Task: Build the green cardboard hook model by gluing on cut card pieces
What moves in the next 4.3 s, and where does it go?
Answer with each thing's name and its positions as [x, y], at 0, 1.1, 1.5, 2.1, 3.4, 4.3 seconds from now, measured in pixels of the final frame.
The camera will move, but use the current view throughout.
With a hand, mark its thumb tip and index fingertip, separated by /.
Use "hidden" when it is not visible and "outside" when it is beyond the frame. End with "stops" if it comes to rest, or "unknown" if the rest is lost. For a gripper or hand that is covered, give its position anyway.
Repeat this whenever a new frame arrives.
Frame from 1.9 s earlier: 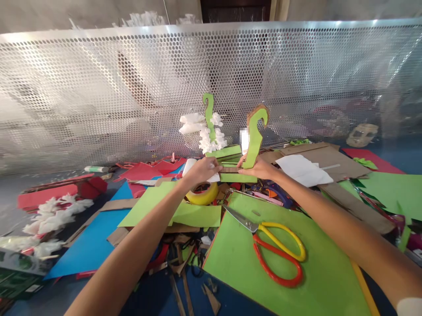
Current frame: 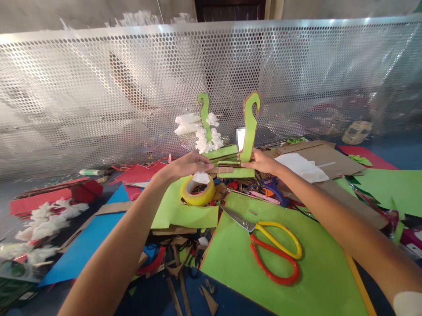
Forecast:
green cardboard hook model: [247, 151] [238, 151] [239, 152] [253, 150] [257, 145] [256, 147]
blue hot glue gun: [274, 191] [274, 191] [278, 187] [288, 153] [271, 156] [269, 156]
small brown corrugated cardboard strip: [226, 163] [236, 201] stops
crumpled white tissue: [201, 177] [212, 199] [211, 179] [221, 167] [216, 164] [213, 163]
left hand: [216, 167]/[210, 174] [225, 194]/[218, 197] [224, 171]/[218, 158] [230, 182]/[228, 168] [220, 174]/[219, 177] [229, 182]/[223, 163]
right hand: [239, 166]/[237, 159] [258, 168]/[259, 167] [274, 192]/[288, 195] [270, 166]/[271, 163] [260, 169]/[261, 168] [260, 168]/[260, 169]

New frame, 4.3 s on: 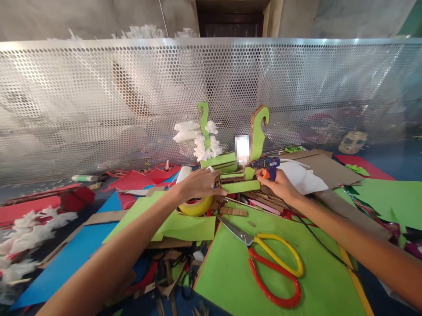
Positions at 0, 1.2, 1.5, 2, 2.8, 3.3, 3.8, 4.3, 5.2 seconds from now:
green cardboard hook model: [255, 155] [263, 165] [263, 165] [261, 163] [259, 165] [261, 166] [256, 163] [258, 163] [261, 161]
blue hot glue gun: [268, 166] [258, 180] [257, 181] [260, 177] [259, 179] [260, 179] [257, 178] [256, 178] [253, 174]
left hand: [226, 191]/[221, 171] [234, 195]/[220, 179] [235, 194]/[220, 180] [233, 194]/[220, 179] [234, 193]/[221, 179] [236, 194]/[223, 179] [234, 193]/[222, 180] [235, 193]/[221, 183] [236, 193]/[222, 183]
right hand: [258, 177]/[259, 177] [251, 186]/[259, 192] [250, 188]/[253, 192] [255, 182]/[266, 190] [258, 185]/[263, 185] [256, 183]/[264, 190] [255, 183]/[262, 182] [253, 182]/[263, 183] [253, 180]/[260, 178]

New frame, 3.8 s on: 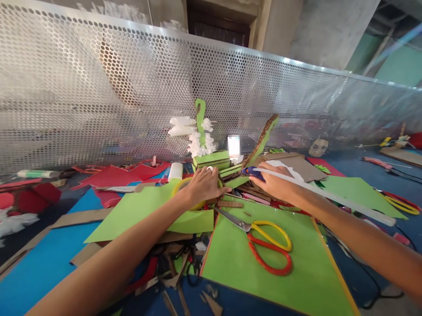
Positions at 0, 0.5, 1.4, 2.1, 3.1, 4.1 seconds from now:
blue hot glue gun: [253, 173] [252, 173] [249, 169] [249, 170] [249, 171] [244, 172]
right hand: [251, 177]/[255, 177] [249, 176]/[256, 178] [249, 174]/[254, 173] [248, 174]/[254, 178] [249, 174]/[253, 174] [241, 177]/[245, 181]

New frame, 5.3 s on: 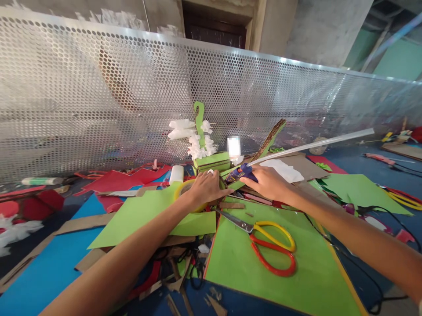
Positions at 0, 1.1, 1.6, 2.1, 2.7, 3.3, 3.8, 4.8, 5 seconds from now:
green cardboard hook model: [256, 157] [256, 158] [256, 157] [256, 157] [246, 161] [244, 161] [245, 162] [249, 156] [248, 159]
blue hot glue gun: [245, 172] [252, 171] [256, 169] [252, 170] [271, 173] [267, 190] [267, 190] hidden hidden
small brown corrugated cardboard strip: [233, 205] [233, 205] [233, 205] [233, 205] [233, 205] [233, 205] [230, 205] [229, 177] [227, 178]
right hand: [242, 178]/[245, 181] [252, 175]/[257, 176] [254, 173]/[259, 174] [251, 175]/[255, 175] [269, 185]/[274, 186] [271, 198]/[277, 198] [234, 209]/[225, 209] [241, 172]/[229, 176] [247, 178]/[230, 175]

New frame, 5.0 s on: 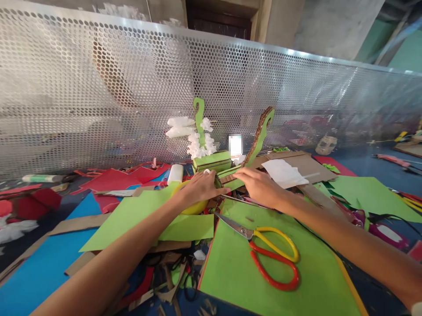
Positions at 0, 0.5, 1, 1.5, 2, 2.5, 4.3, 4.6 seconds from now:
green cardboard hook model: [250, 160] [249, 161] [249, 162] [249, 162] [249, 158] [244, 160] [227, 153] [239, 154]
small brown corrugated cardboard strip: [228, 179] [227, 181] [227, 182] [227, 182] [230, 177] [226, 177] [220, 165] [224, 167]
crumpled white tissue: [207, 172] [207, 172] [207, 172] [207, 172] [206, 171] [206, 172] [172, 224] [171, 214]
light green cut paper sheet: [145, 217] [145, 217] [145, 217] [145, 217] [145, 217] [145, 217] [145, 217] [127, 224]
left hand: [230, 188]/[215, 182] [230, 188]/[215, 181] [228, 189]/[215, 182] [229, 189]/[215, 181] [229, 189]/[214, 182] [227, 187]/[213, 182] [190, 224]/[189, 223] [191, 199]/[188, 199]
right hand: [248, 180]/[230, 177] [246, 187]/[224, 181] [241, 189]/[220, 184] [240, 190]/[221, 183] [249, 177]/[235, 171] [245, 182]/[231, 175] [223, 157]/[228, 151] [236, 159]/[240, 156]

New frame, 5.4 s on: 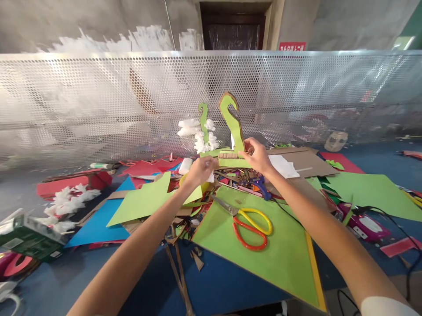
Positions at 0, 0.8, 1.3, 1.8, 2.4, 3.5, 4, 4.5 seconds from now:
green cardboard hook model: [238, 144] [240, 144] [243, 144] [242, 146] [236, 149] [239, 156] [236, 158] [237, 160]
small brown corrugated cardboard strip: [228, 154] [226, 157] [229, 156] [232, 158] [226, 161] [223, 166] [221, 170] [222, 170]
crumpled white tissue: [210, 176] [221, 169] [215, 164] [197, 156] hidden [171, 189] [177, 187] [193, 182]
light green cut paper sheet: [150, 200] [150, 200] [150, 200] [150, 200] [150, 200] [150, 200] [150, 200] [178, 196]
left hand: [220, 160]/[217, 167] [223, 170]/[233, 167] [224, 167]/[224, 168] [201, 155]/[199, 157] [227, 167]/[228, 166] [182, 191]/[182, 190] [192, 190]/[190, 188] [208, 173]/[205, 178]
right hand: [239, 152]/[241, 148] [237, 150]/[241, 148] [241, 150]/[243, 146] [242, 151]/[244, 147] [238, 155]/[239, 151] [236, 163]/[234, 157] [232, 166]/[231, 159] [234, 167]/[231, 162]

